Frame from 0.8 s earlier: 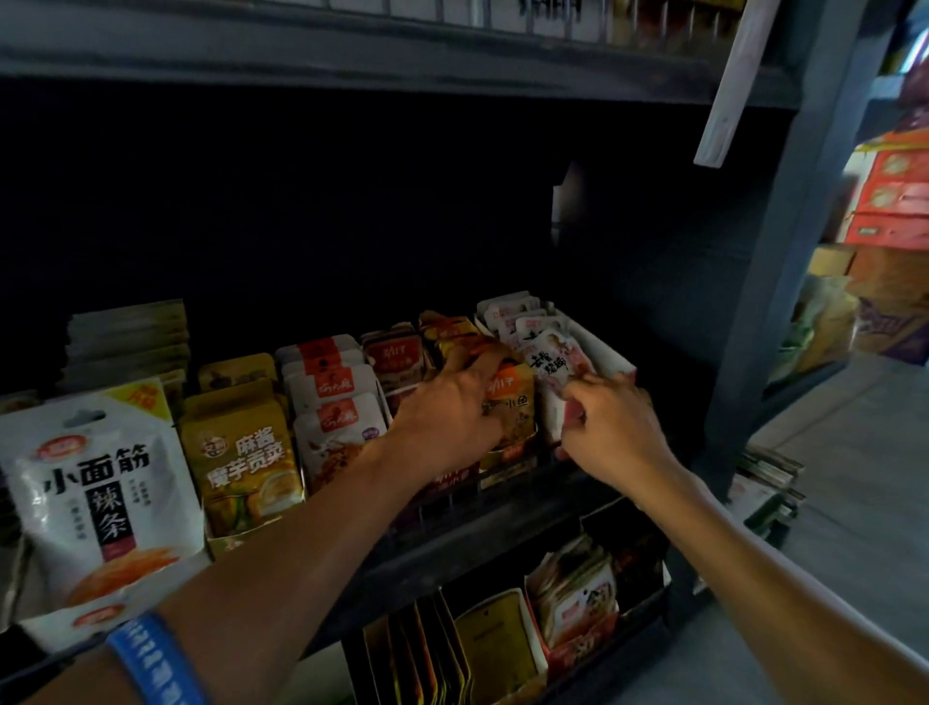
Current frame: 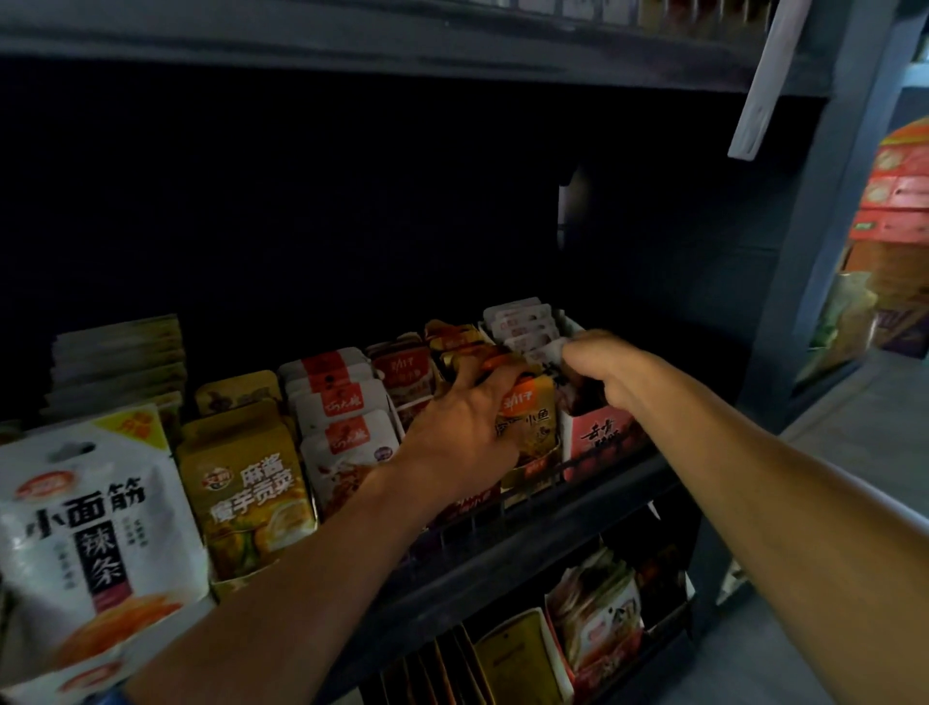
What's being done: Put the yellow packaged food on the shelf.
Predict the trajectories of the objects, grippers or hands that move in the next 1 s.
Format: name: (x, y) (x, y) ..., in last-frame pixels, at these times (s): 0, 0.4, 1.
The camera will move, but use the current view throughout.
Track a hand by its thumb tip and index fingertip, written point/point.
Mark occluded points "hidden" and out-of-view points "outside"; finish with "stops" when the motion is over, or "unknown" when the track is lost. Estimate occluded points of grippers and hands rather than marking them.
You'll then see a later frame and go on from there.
left hand: (527, 423)/(528, 360) (525, 423)/(526, 358) (538, 436)/(508, 342)
right hand: (536, 352)/(540, 350) (564, 397)/(546, 352) (596, 396)/(585, 369)

